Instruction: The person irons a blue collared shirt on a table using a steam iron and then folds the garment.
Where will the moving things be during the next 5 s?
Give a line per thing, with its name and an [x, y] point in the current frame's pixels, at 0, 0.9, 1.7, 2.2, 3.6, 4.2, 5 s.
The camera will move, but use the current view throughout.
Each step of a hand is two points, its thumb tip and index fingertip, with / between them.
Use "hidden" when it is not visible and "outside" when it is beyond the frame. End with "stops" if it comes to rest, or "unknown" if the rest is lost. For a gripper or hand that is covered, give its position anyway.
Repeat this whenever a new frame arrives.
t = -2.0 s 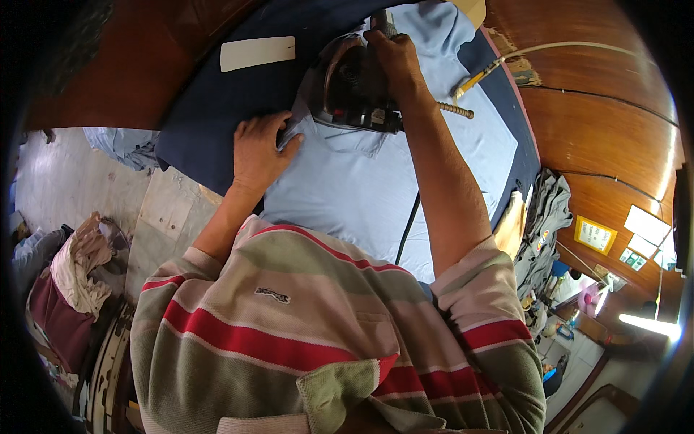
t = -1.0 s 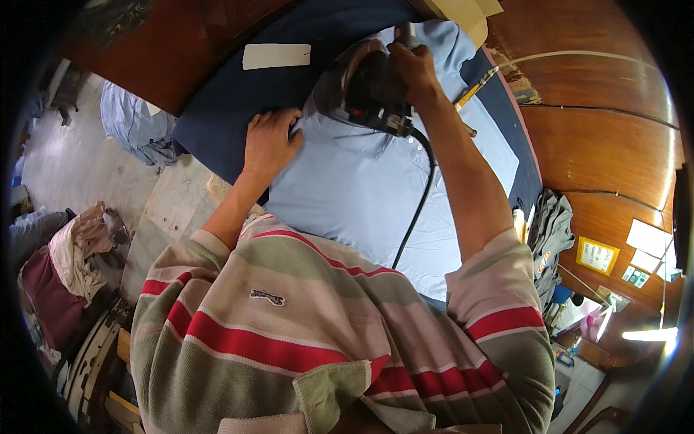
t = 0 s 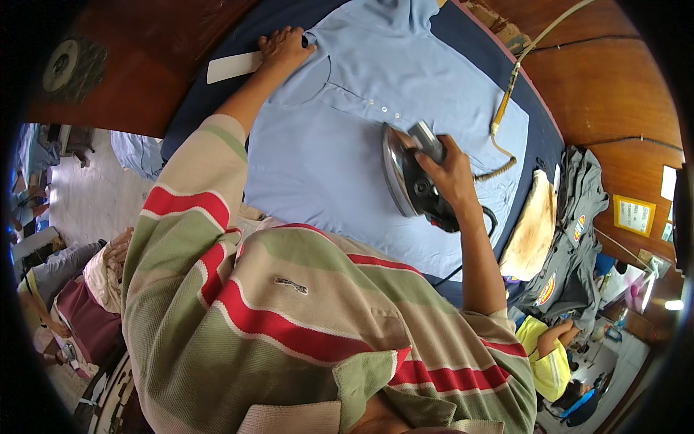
steam iron: [419, 179] [451, 188] [345, 152] [393, 242] [452, 217] [507, 223] [457, 179]
light blue shirt: [374, 141] [385, 128] stops
left hand: [307, 42]/[299, 33] [328, 118]/[340, 93] [263, 122]/[264, 98] [261, 118]/[262, 95] [438, 299]/[455, 287] [399, 147]/[403, 135] [336, 110]/[343, 95]
right hand: [419, 154]/[433, 144] [451, 156]/[463, 157] [302, 127]/[331, 115] [374, 252]/[388, 230] [437, 200]/[447, 189] [513, 200]/[517, 199] [451, 149]/[458, 146]

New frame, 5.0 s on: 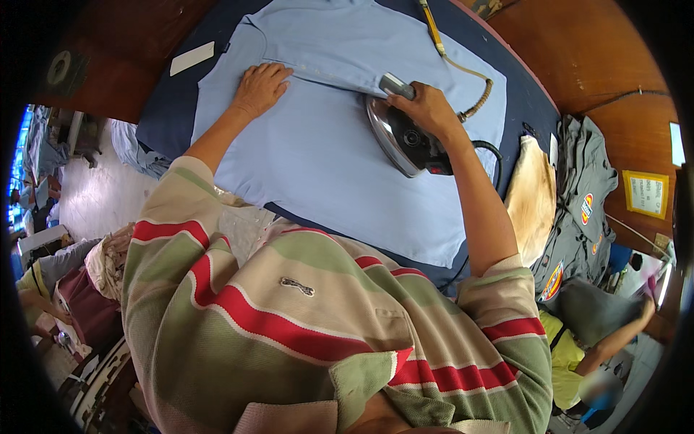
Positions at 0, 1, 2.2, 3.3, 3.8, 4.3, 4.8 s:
steam iron: [408, 135] [285, 88] [497, 193] [480, 239] [493, 220] [439, 200] [384, 212]
light blue shirt: [347, 109] [386, 96] [369, 125] stops
left hand: [283, 84]/[290, 70] [243, 57]/[251, 54] [251, 65]/[249, 59] [247, 62]/[248, 54] [248, 64]/[249, 55] [249, 62]/[249, 53] [259, 68]/[256, 47]
right hand: [391, 98]/[408, 101] [263, 60]/[292, 62] [492, 168]/[500, 170] [488, 204]/[490, 219] [509, 189]/[508, 206] [423, 167]/[438, 157] [366, 209]/[379, 194]

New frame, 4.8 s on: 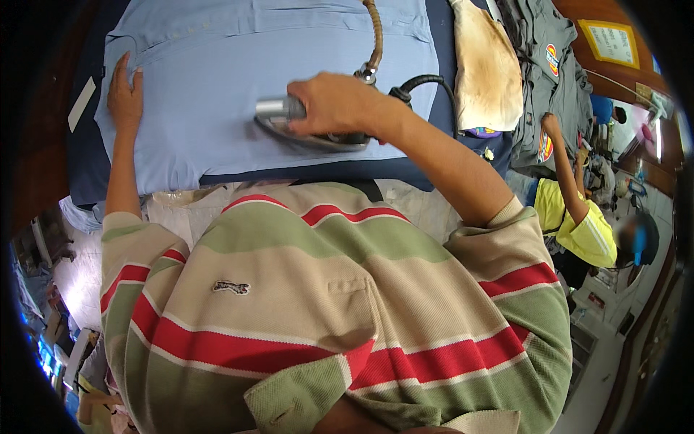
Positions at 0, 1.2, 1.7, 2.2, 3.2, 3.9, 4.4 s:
steam iron: [317, 122] [496, 83] stops
left hand: [138, 65]/[128, 51] [141, 23]/[130, 17] [126, 11]/[120, 10] unknown
right hand: [295, 128]/[304, 106] [511, 61]/[524, 53] outside outside [417, 103]/[425, 97] [286, 146]/[268, 113] [298, 133]/[290, 125]

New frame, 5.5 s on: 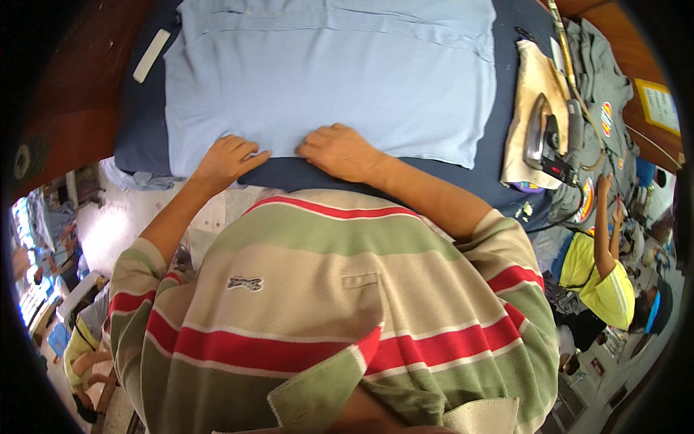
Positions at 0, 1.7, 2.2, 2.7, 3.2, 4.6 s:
steam iron: [550, 139] [550, 139] [550, 139] [554, 139] [426, 111] [233, 98]
light blue shirt: [331, 60] [327, 61] [327, 61] [327, 61] [327, 61] [359, 59]
left hand: [247, 164]/[261, 156] [321, 140]/[323, 107] [295, 144]/[288, 110] [371, 188]/[386, 163] [249, 156]/[240, 142] [181, 96]/[175, 102]
right hand: [312, 163]/[309, 157] [430, 130]/[453, 110] [479, 127]/[499, 110] [566, 116]/[574, 119] [422, 81]/[429, 54] [216, 86]/[240, 56]

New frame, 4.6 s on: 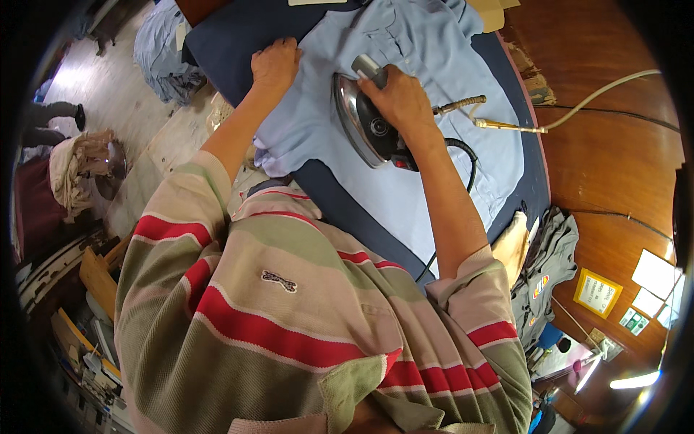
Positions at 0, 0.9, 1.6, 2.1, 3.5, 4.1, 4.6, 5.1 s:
steam iron: [371, 119] [431, 173] [467, 243] [454, 271] [509, 284] stops
light blue shirt: [418, 152] [399, 122] [399, 122] [399, 122] [411, 125] [382, 147] stops
left hand: [296, 53]/[286, 52] [370, 79]/[381, 65] [360, 71]/[374, 54] [358, 69]/[372, 52] [247, 84]/[240, 79] [215, 115]/[210, 105] [344, 48]/[341, 36] [341, 37]/[339, 22]
right hand: [359, 92]/[384, 89] [436, 161]/[447, 150] [484, 226]/[493, 222] [475, 261]/[482, 261] [448, 250]/[452, 255] [430, 284]/[438, 287] [497, 202]/[499, 205] [502, 193]/[506, 196]

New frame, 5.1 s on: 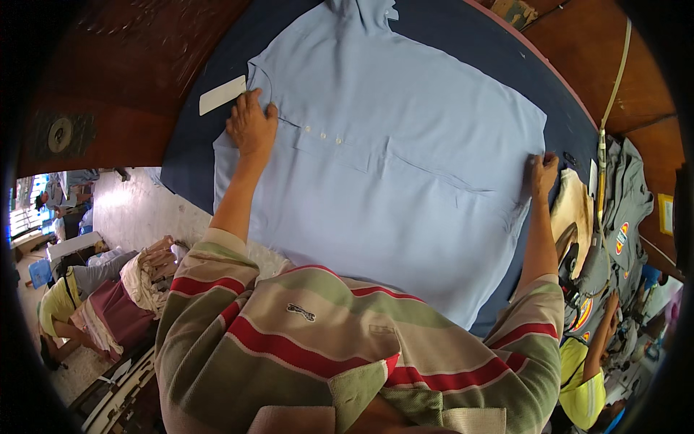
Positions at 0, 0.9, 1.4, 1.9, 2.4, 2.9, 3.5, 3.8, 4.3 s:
light blue shirt: [380, 168] [395, 166] [400, 157] [395, 151] [399, 161] [396, 167] stops
left hand: [270, 101]/[259, 89] [387, 38]/[394, 34] [358, 46]/[364, 34] [359, 55]/[368, 34] [394, 37]/[400, 32] [406, 60]/[411, 40] [294, 136]/[300, 110] [293, 137]/[299, 106] [379, 138]/[388, 119]
right hand: [539, 151]/[546, 152] [546, 116]/[548, 114] [540, 121]/[553, 111] [518, 145]/[532, 128] [516, 141]/[529, 126] [507, 122]/[524, 106] [500, 208]/[509, 187] unknown

